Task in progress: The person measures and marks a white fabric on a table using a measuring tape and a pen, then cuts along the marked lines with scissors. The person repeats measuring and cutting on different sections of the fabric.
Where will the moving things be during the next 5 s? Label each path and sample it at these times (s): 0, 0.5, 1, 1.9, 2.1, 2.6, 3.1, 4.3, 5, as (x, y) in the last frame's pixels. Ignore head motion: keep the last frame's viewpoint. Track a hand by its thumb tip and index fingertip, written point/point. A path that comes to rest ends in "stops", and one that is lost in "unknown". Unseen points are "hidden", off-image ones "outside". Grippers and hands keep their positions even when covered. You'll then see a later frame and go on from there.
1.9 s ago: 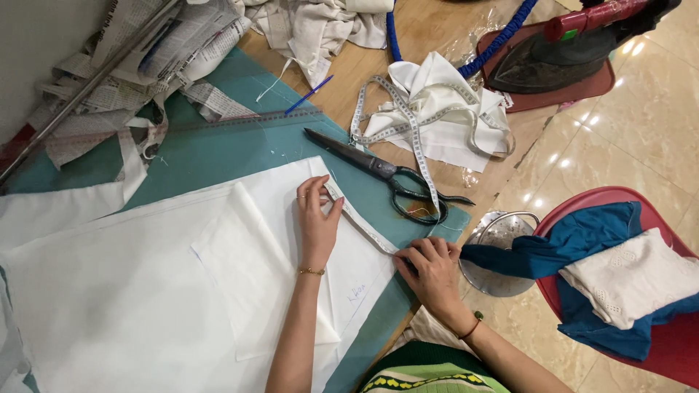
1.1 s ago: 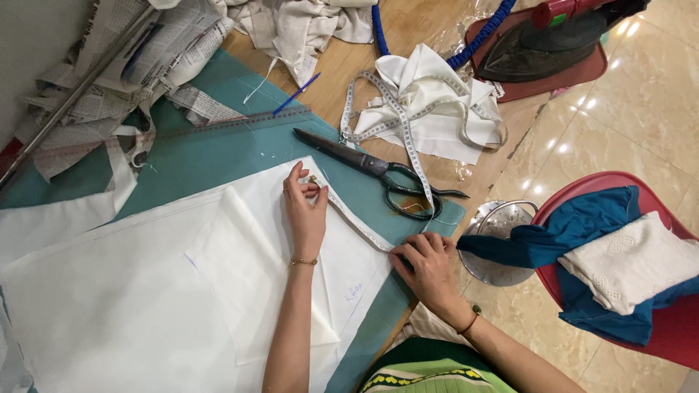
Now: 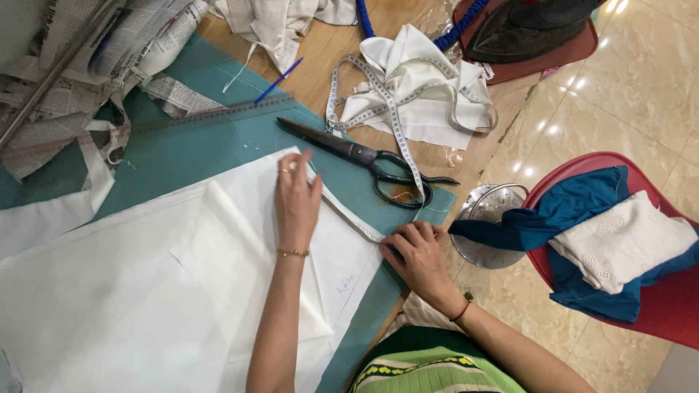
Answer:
white measuring tape: (405, 151) (403, 149) (405, 151) (403, 150) (403, 148) (403, 144) (403, 142) (416, 166) (415, 157)
left hand: (320, 179)/(313, 156) (367, 243)/(370, 237) (368, 242)/(370, 237) (325, 207)/(329, 204) (316, 194)/(321, 188) (319, 187)/(312, 176) (317, 185)/(307, 198) (386, 237)/(382, 250) (384, 240)/(385, 248)
right hand: (382, 248)/(386, 241) (382, 250)/(385, 242) (378, 249)/(381, 241) (379, 248)/(382, 240) (379, 248)/(382, 240) (381, 247)/(384, 240) (381, 245)/(384, 237) (371, 230)/(360, 237) (368, 225)/(362, 231)

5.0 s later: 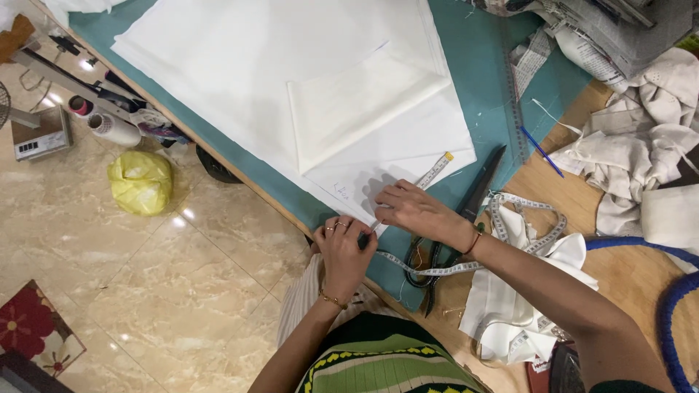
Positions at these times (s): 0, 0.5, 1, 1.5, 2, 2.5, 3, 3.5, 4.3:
white measuring tape: (453, 269) (454, 269) (454, 270) (453, 273) (457, 271) (468, 269) (470, 269) (469, 268) (474, 265)
left hand: (373, 234)/(367, 234) (373, 234)/(368, 232) (378, 232)/(371, 229) (376, 232)/(369, 232) (376, 231)/(370, 231) (390, 213)/(386, 214) (386, 213)/(383, 214) (386, 214)/(383, 216) (408, 191)/(403, 190)
right hand: (390, 220)/(385, 213) (391, 221)/(385, 216) (391, 221)/(385, 217) (402, 208)/(396, 203) (408, 206)/(399, 201) (410, 209)/(400, 203) (421, 191)/(420, 183) (426, 191)/(421, 185) (427, 189)/(418, 183)

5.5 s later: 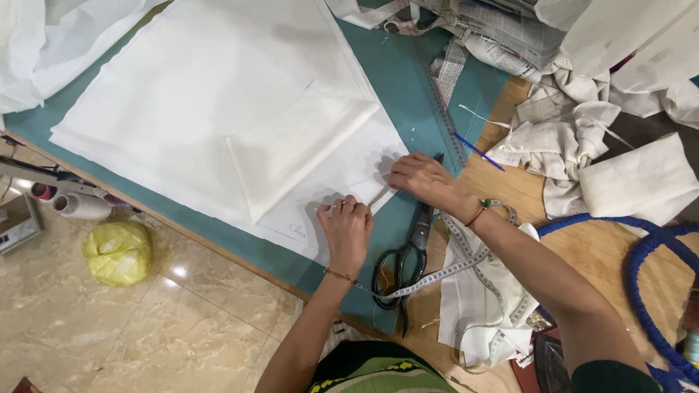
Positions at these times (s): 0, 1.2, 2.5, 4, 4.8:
white measuring tape: (448, 270) (465, 261) (466, 262) (451, 201) (451, 201)
blue pen: (478, 152) (478, 152) (429, 170) (423, 225) (461, 160)
black tailor scissors: (419, 234) (419, 234) (419, 234) (426, 217) (471, 250)
small folded white fabric piece: (293, 150) (293, 150) (293, 150) (290, 133) (283, 121)
left hand: (367, 216)/(364, 217) (389, 192)/(388, 192) (390, 190)/(388, 192) (345, 151)/(341, 137) (271, 133)/(267, 118)
right hand: (399, 186)/(392, 180) (411, 172)/(407, 157) (422, 172)/(427, 167) (416, 233)/(426, 220) (452, 168)/(471, 155)

